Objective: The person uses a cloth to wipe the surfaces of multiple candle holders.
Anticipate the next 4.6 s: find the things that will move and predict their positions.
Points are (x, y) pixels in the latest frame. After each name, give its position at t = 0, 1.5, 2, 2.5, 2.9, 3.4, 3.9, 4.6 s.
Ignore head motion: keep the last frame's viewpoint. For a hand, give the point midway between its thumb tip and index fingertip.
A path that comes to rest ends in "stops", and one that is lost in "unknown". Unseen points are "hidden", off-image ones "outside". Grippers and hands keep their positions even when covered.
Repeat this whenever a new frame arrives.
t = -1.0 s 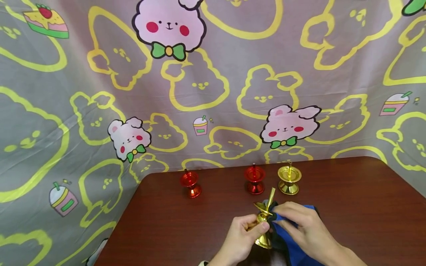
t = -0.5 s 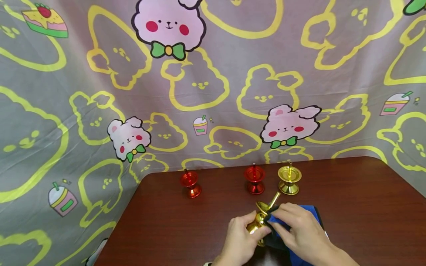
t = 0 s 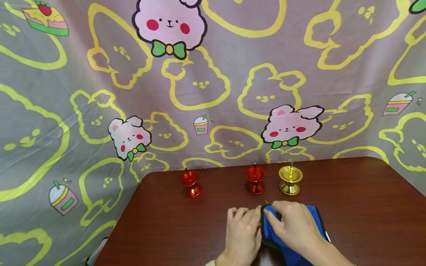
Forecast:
gold candle holder: hidden (260, 230) (258, 231) (265, 237) (263, 235) (257, 228) (257, 222) (227, 210)
blue and gray cloth: (293, 235) (291, 241) (288, 241) (295, 242) (291, 240) (288, 240) (285, 240) (306, 226)
left hand: (261, 216) (261, 227) (260, 229) (270, 236) (267, 236) (267, 231) (258, 225) (234, 211)
right hand: (271, 219) (274, 224) (270, 215) (273, 215) (269, 213) (267, 214) (269, 217) (305, 192)

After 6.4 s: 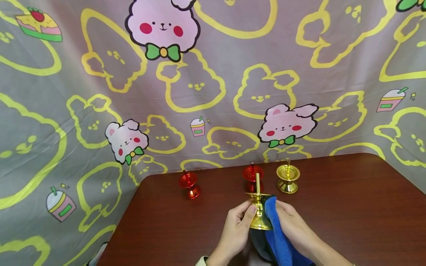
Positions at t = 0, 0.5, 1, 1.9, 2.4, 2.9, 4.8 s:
gold candle holder: (260, 209) (257, 212) (257, 207) (263, 205) (270, 200) (266, 197) (264, 200)
left hand: (257, 202) (258, 207) (258, 213) (261, 212) (264, 218) (261, 217) (256, 215)

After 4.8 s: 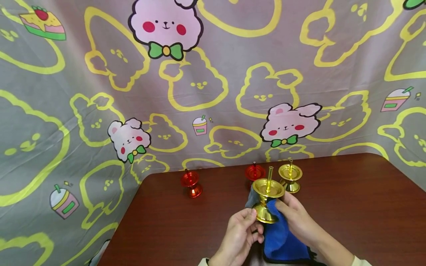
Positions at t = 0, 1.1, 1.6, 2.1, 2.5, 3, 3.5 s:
left hand: (258, 214) (268, 211) (259, 211) (261, 213) (267, 212) (260, 207) (255, 209)

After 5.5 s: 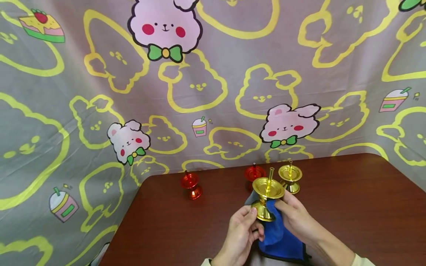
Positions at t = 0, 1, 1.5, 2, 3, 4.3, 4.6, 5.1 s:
gold candle holder: (266, 198) (265, 192) (264, 193) (255, 196) (240, 195) (222, 182) stops
blue and gray cloth: (280, 233) (275, 228) (276, 231) (272, 232) (273, 230) (332, 239) (327, 237) (327, 238)
left hand: (259, 211) (268, 214) (258, 211) (256, 199) (245, 197) (224, 184) stops
right hand: (267, 194) (265, 190) (266, 190) (262, 193) (262, 198) (331, 213) (328, 210) (328, 211)

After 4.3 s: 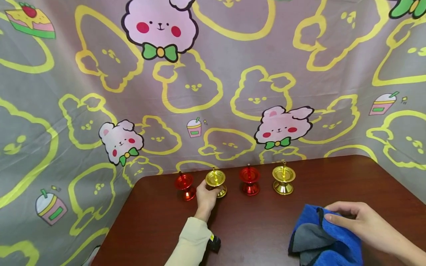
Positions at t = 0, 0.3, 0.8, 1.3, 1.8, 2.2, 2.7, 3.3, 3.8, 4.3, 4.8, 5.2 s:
red candle holder: (250, 180) (250, 180) (250, 180) (250, 180) (250, 180) (253, 179) (254, 180) (260, 202) (265, 223) (269, 229) (269, 219) (266, 203)
blue and gray cloth: (325, 239) (320, 237) (320, 238) (319, 239) (317, 240) (316, 240) (314, 239) (306, 229) (296, 236) (294, 240) (294, 236) (306, 232)
left hand: (219, 185) (219, 185) (220, 185) (217, 195) (242, 194) (251, 184) (254, 184) (260, 202) (265, 219) (269, 225) (273, 220) (263, 223)
right hand: (323, 214) (321, 211) (321, 212) (321, 210) (317, 213) (317, 214) (312, 209) (303, 192) (280, 204) (277, 220) (273, 217) (265, 213)

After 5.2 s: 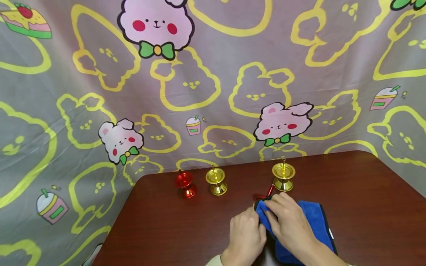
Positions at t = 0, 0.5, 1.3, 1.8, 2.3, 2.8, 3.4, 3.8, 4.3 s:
red candle holder: (261, 200) (260, 216) (262, 218) (258, 205) (260, 210) (261, 220) (259, 214) (253, 209) (252, 209)
blue and gray cloth: (303, 229) (289, 235) (288, 238) (293, 235) (290, 235) (290, 238) (288, 240) (288, 238) (287, 234)
left hand: (261, 220) (265, 220) (265, 222) (258, 211) (259, 207) (266, 218) (265, 220) (257, 218) (258, 213)
right hand: (263, 210) (269, 210) (273, 214) (263, 208) (270, 204) (272, 209) (268, 210) (260, 210) (262, 206)

